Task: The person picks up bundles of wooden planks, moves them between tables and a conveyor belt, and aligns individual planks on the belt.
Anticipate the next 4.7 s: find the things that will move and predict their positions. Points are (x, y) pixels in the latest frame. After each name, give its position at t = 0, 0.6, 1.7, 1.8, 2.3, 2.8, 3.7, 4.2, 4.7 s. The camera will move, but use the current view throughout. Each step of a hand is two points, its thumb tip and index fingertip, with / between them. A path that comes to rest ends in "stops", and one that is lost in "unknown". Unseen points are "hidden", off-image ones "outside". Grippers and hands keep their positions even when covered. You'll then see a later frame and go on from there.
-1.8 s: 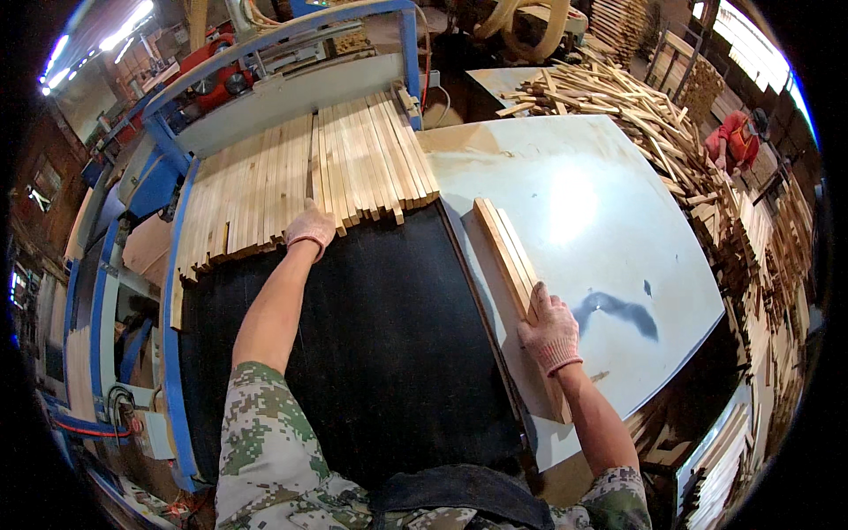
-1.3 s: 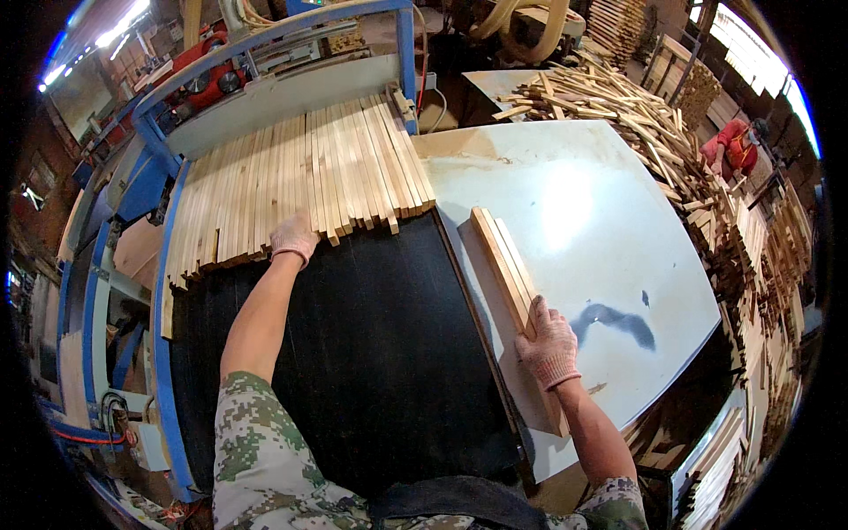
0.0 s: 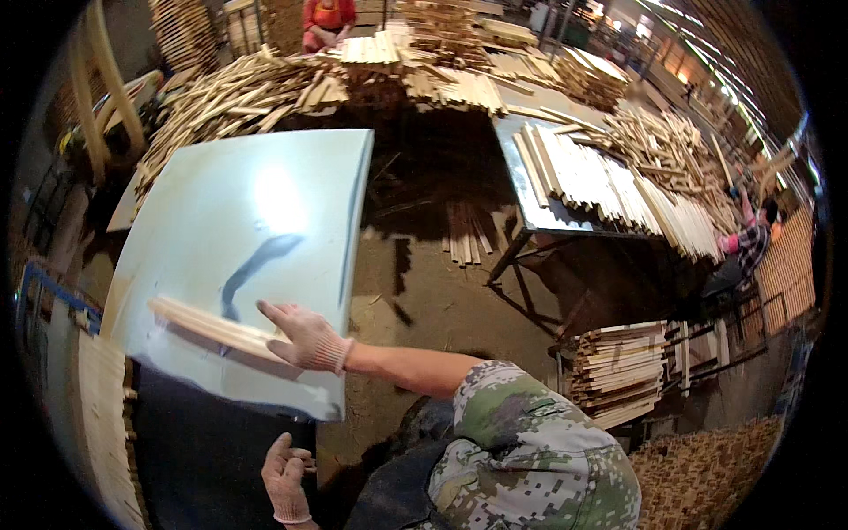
left hand: (297, 454)/(286, 434) (420, 334)/(411, 329) (461, 226)/(458, 235) (481, 222)/(475, 228) (521, 202)/(508, 204) (522, 185)/(512, 187) (551, 176)/(536, 171) (540, 181)/(528, 177) (522, 172)/(514, 178)
right hand: (275, 342)/(267, 299) (512, 371)/(513, 374) (548, 283)/(543, 289) (555, 276)/(551, 278) (601, 245)/(597, 252) (610, 239)/(601, 250) (592, 232)/(585, 238) (593, 225)/(602, 232) (579, 219)/(586, 228)

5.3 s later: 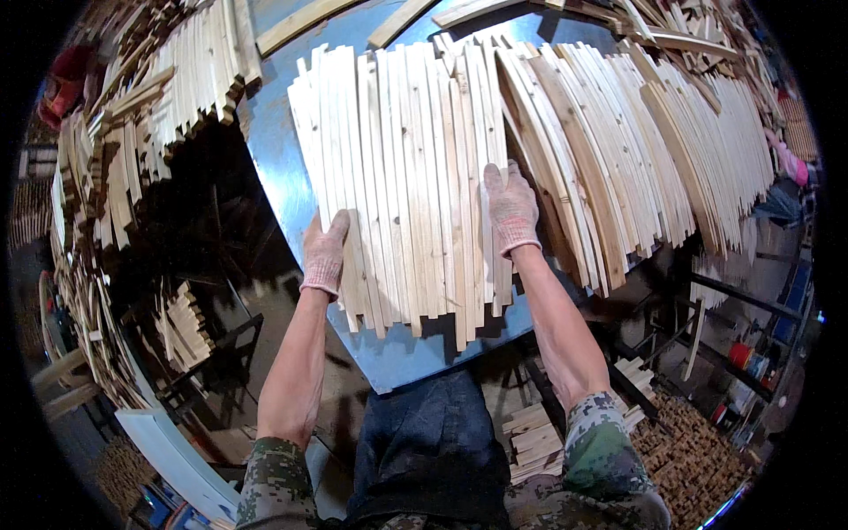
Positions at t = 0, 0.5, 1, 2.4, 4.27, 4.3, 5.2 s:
wide bundle of pale wooden planks: (408, 185) (409, 300) (419, 340) (349, 414) (313, 504) stops
left hand: (343, 213)/(339, 207) (352, 325)/(345, 305) (351, 349)/(354, 338) (333, 476)/(342, 449) outside/(341, 525) outside/(339, 525) outside
right hand: (490, 170)/(499, 171) (493, 301)/(514, 288) (506, 328)/(507, 319) (458, 312)/(432, 304) (247, 472)/(261, 467) (250, 474)/(263, 471) (267, 485)/(252, 466)

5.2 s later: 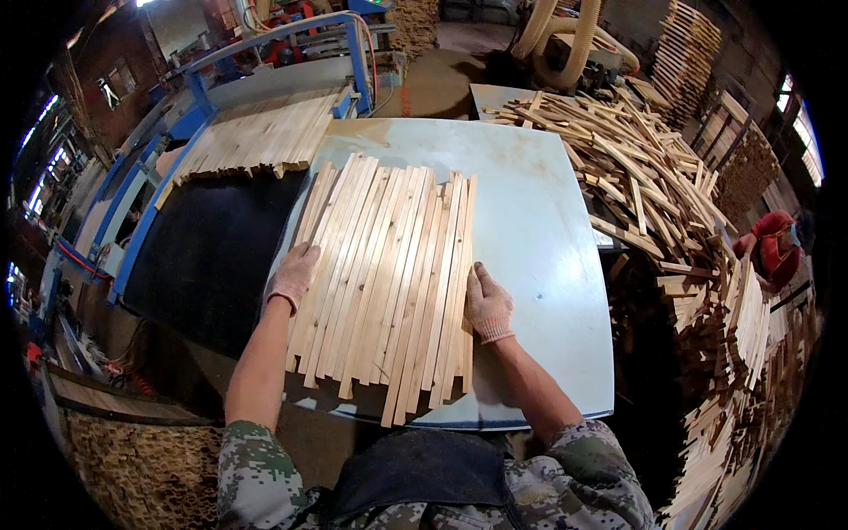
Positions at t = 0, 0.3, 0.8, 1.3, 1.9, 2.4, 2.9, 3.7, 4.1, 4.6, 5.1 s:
knotty yellowish wooden plank: hidden hidden (465, 264) (467, 268) (394, 273) (318, 250) (293, 242) hidden hidden hidden hidden
left hand: (316, 247)/(309, 244) (319, 248)/(306, 243) (470, 344)/(444, 293) (466, 341)/(435, 297) (389, 321)/(397, 302) (311, 287)/(319, 273) (282, 277)/(286, 269) (317, 255)/(303, 266) (328, 253)/(309, 261) stops
right hand: (472, 276)/(481, 266) (475, 275)/(483, 264) (466, 183)/(467, 167) (458, 147)/(465, 139) (449, 249)/(462, 238) (485, 259)/(495, 244) (476, 266)/(485, 251) (484, 262)/(490, 245) (486, 258)/(493, 241) (485, 252)/(492, 235) (472, 248)/(478, 235)

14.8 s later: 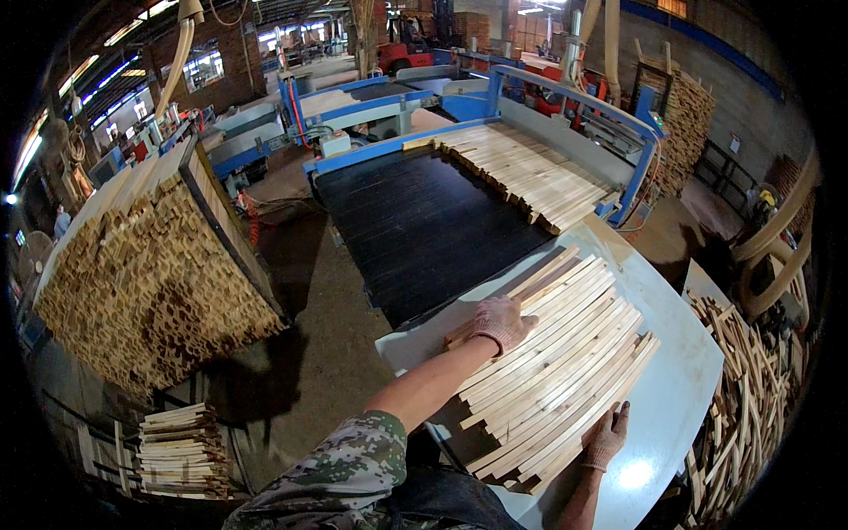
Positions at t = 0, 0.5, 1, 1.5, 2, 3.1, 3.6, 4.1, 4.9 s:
wide bundle of pale wooden planks: (555, 370) (555, 370) (555, 370) (555, 370) (555, 370) (555, 370) (550, 364) (547, 361) (565, 332)
small bundle of wooden planks: (517, 291) (517, 291) (517, 291) (517, 291) (517, 291) (517, 291) (512, 288) (514, 292) (526, 273)
left hand: (534, 316)/(512, 307) (535, 318)/(512, 307) (535, 318)/(512, 307) (536, 318)/(513, 307) (530, 318)/(508, 307) (531, 319)/(508, 305) (508, 301)/(496, 292) (519, 330)/(505, 308) (516, 299)/(500, 279)
right hand: (609, 413)/(627, 403) (609, 413)/(626, 402) (608, 412)/(625, 403) (609, 414)/(626, 404) (604, 414)/(622, 405) (602, 415)/(620, 406) (599, 416)/(605, 416) (596, 420)/(591, 423) (600, 387)/(594, 389)

